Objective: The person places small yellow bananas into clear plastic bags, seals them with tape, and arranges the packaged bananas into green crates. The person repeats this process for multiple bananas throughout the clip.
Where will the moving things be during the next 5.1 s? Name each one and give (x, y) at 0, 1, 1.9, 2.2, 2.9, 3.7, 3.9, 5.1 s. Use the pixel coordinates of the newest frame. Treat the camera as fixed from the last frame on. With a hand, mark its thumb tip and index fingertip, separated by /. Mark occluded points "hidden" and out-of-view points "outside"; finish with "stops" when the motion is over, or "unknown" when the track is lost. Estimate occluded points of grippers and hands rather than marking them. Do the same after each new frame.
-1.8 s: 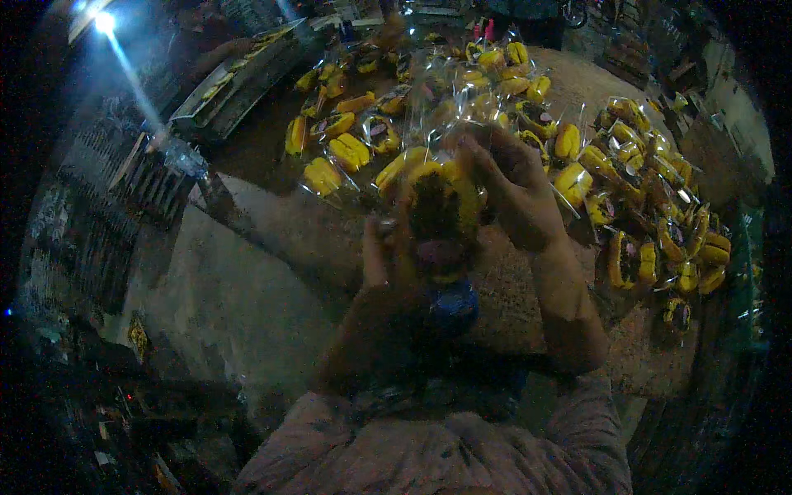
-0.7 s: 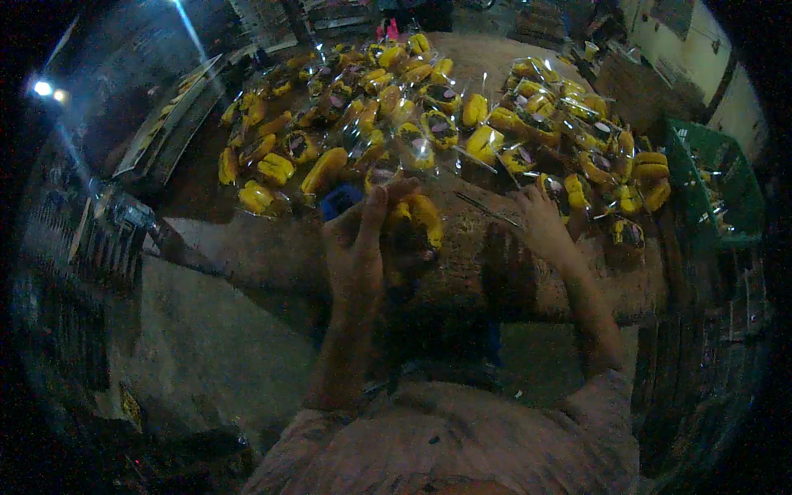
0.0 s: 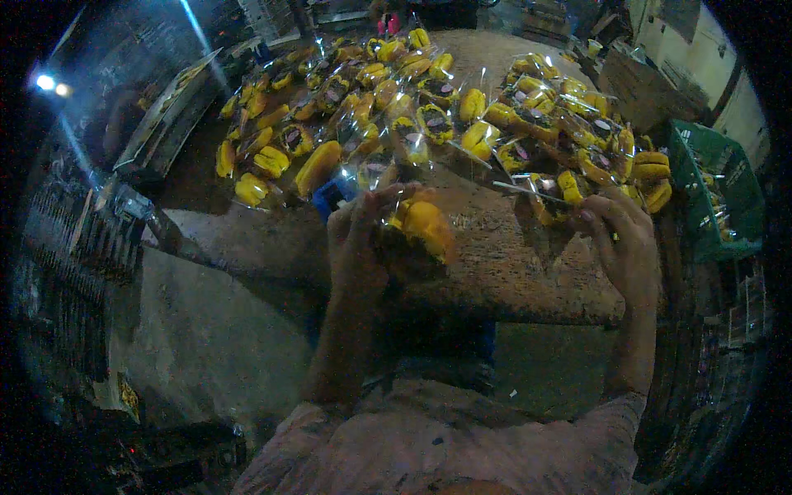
yellow sprinkled bun in clear bag: (417, 233) (442, 239) (495, 264) (487, 264) (478, 263) (486, 247) (497, 254) (485, 313)
thin two-pronged metal tool: (544, 198) (541, 215) (526, 221) (513, 218) (510, 204) (512, 215) (530, 221) (521, 206)
left hand: (366, 194)/(405, 191) (391, 215)/(433, 210) (479, 247)/(494, 240) (478, 232)/(487, 221) (435, 202)/(447, 196) (436, 195)/(431, 216) (439, 206)/(418, 236) (436, 175)/(416, 209)
right hand: (588, 216)/(589, 203) (593, 232)/(596, 218) (555, 236)/(549, 216) (558, 230)/(563, 212) (558, 221)/(553, 205) (569, 236)/(569, 222) (596, 239)/(605, 224) (591, 216)/(598, 233)

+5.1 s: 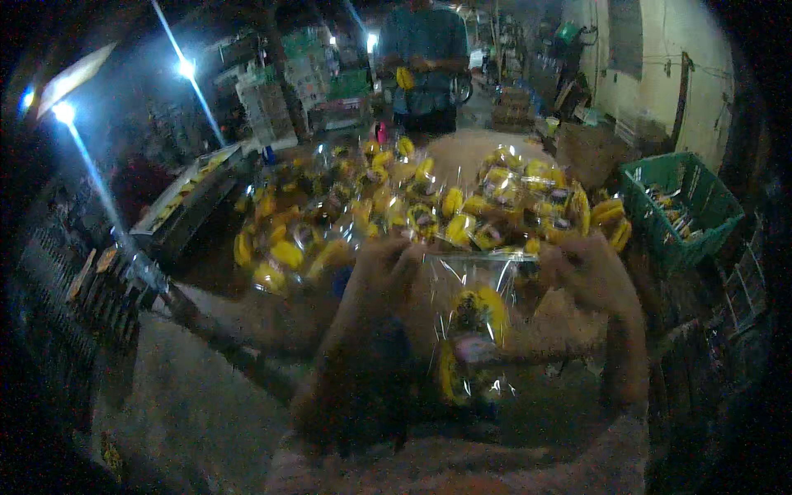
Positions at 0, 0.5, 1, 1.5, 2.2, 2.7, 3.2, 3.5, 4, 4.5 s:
yellow sprinkled bun in clear bag: (473, 340) (441, 210) (379, 359) (370, 407) (366, 455) (363, 439) (398, 429) (393, 429) (370, 433) (381, 423)
thin two-pronged metal tool: (485, 256) (453, 259) (395, 314) (375, 371) (384, 418) (384, 397) (412, 395) (408, 392) (389, 404) (380, 411)
left hand: (423, 242)/(412, 270) (386, 274)/(390, 263) (322, 327)/(320, 341) (312, 394)/(314, 395) (325, 460)/(327, 472) (322, 445)/(321, 460) (363, 432)/(361, 446) (364, 437)/(361, 452) (343, 434)/(334, 447) (340, 427)/(333, 439)
right hand: (539, 251)/(553, 266) (503, 255)/(526, 278) (470, 295)/(467, 287) (432, 346)/(452, 350) (417, 305)/(416, 308) (425, 346)/(428, 342) (407, 423)/(405, 419) (401, 430)/(393, 411) (390, 458)/(387, 419) (397, 314)/(397, 321)

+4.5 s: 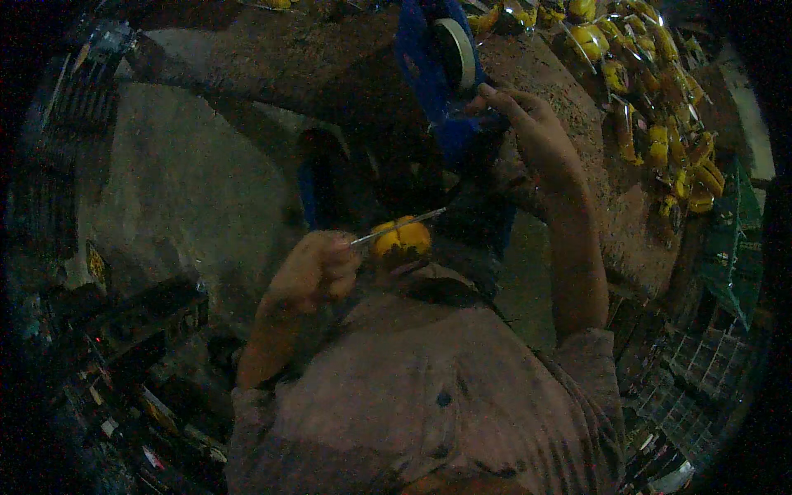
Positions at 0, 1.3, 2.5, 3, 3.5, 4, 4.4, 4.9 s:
yellow sprinkled bun in clear bag: (401, 244) (411, 233) (445, 226) (444, 228) (442, 229) (434, 247) (407, 245) (358, 228)
thin two-pronged metal tool: (403, 224) (419, 225) (477, 197) (472, 197) (470, 199) (481, 232) (483, 271) (488, 266)
left hand: (342, 238)/(329, 255) (364, 236)/(358, 253) (401, 215)/(388, 234) (402, 223)/(391, 240) (396, 212)/(381, 229) (410, 242)/(397, 260) (364, 255)/(355, 245) (394, 275)/(370, 217)
right hand: (487, 95)/(474, 102) (515, 137)/(522, 126) (469, 247)/(463, 238) (439, 240)/(441, 218) (458, 248)/(479, 181) (446, 284)/(448, 222) (511, 291)/(522, 285) (534, 261)/(521, 246)

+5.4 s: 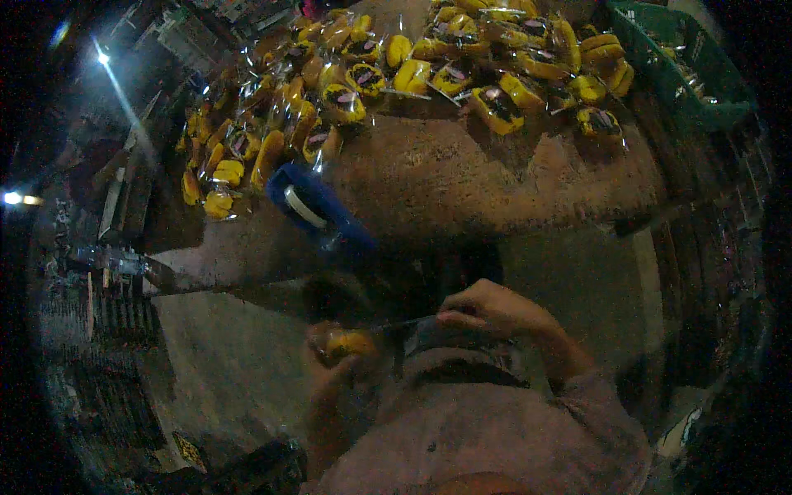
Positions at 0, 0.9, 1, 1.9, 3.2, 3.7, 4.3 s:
yellow sprinkled bun in clear bag: (349, 344) (214, 358) (199, 350) hidden (292, 48) (292, 48) hidden
thin two-pronged metal tool: (413, 322) (452, 267) (454, 254) (430, 179) (433, 171) stops
left hand: (359, 359)/(330, 325) (212, 342)/(211, 332) (189, 335)/(192, 325) (191, 223)/(175, 203) (374, 240)/(353, 222) (395, 293)/(382, 287) (414, 230)/(387, 219)
right hand: (440, 321)/(444, 317) (470, 271)/(483, 286) (475, 260)/(486, 276) (464, 196)/(474, 176) (538, 190)/(558, 171) (540, 215)/(557, 200) (597, 162)/(606, 147)

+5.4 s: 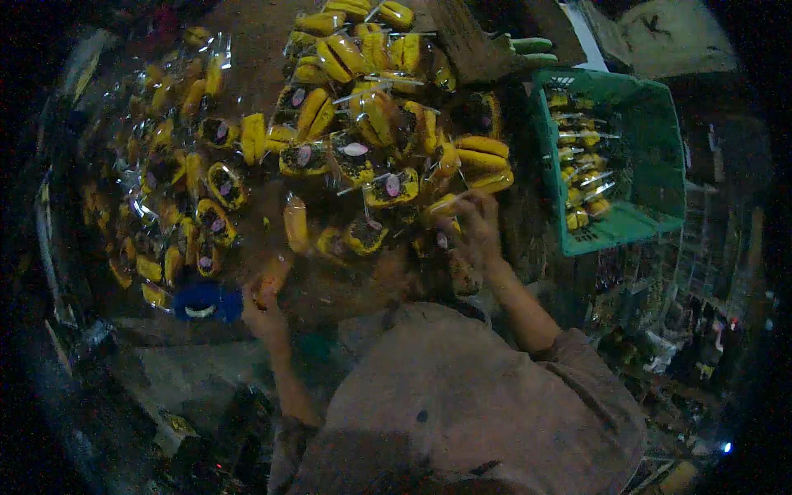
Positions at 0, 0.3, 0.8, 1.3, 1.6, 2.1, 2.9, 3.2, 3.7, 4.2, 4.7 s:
bunch of bagged yellow buns: hidden hidden (435, 166) (320, 291) (335, 292) (344, 302) (374, 290) (393, 278) (362, 301) (376, 304) (357, 302)
bunch of bagged yellow buns: hidden hidden (457, 263) (463, 265) (467, 268) (483, 224) (488, 268) (469, 267) (419, 259) (456, 274) (456, 271)
left hand: (270, 286)/(264, 276) (380, 279)/(361, 272) (443, 176)/(424, 151) (333, 283)/(306, 279) (343, 293)/(325, 268) (353, 306)/(330, 289) (383, 305)/(358, 273) (405, 290)/(395, 258) (381, 317)/(353, 294) (389, 321)/(361, 292) (372, 321)/(336, 291)
right hand: (448, 216)/(464, 189) (478, 168)/(490, 133) (478, 232)/(484, 213) (479, 211)/(486, 192) (470, 273)/(470, 244) (484, 235)/(482, 212) (487, 289)/(493, 254) (472, 282)/(470, 252) (420, 267)/(421, 242) (458, 294)/(451, 271) (464, 289)/(457, 261)

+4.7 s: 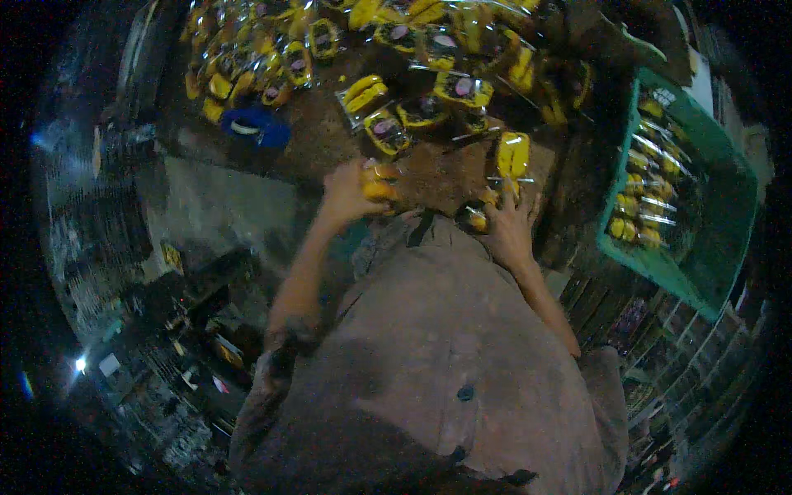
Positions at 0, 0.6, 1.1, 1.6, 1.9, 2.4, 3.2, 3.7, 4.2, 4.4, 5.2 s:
bunch of bagged yellow buns: (379, 182) (390, 136) (387, 159) (368, 178) (363, 185) (307, 192) (705, 174) (681, 151) (678, 159) (673, 160) (658, 159)
bunch of bagged yellow buns: (485, 208) (536, 174) (482, 188) (408, 122) (406, 106) (410, 162) (717, 277) (687, 212) (658, 208) (655, 209) (672, 221)
left hand: (382, 207)/(366, 162) (389, 140)/(397, 135) (388, 196)/(395, 157) (387, 211)/(366, 174) (386, 211)/(359, 176) (336, 214)/(299, 183) (696, 184)/(700, 148) (670, 161)/(675, 138) (669, 169)/(676, 140) (663, 168)/(674, 144) (654, 154)/(656, 145)
right hand: (483, 231)/(491, 199) (551, 204)/(544, 185) (473, 205)/(497, 170) (418, 126)/(419, 113) (413, 96)/(418, 99) (428, 201)/(410, 175) (692, 325)/(706, 277) (677, 249)/(670, 222) (653, 232)/(647, 221) (648, 231)/(642, 217) (674, 232)/(658, 217)

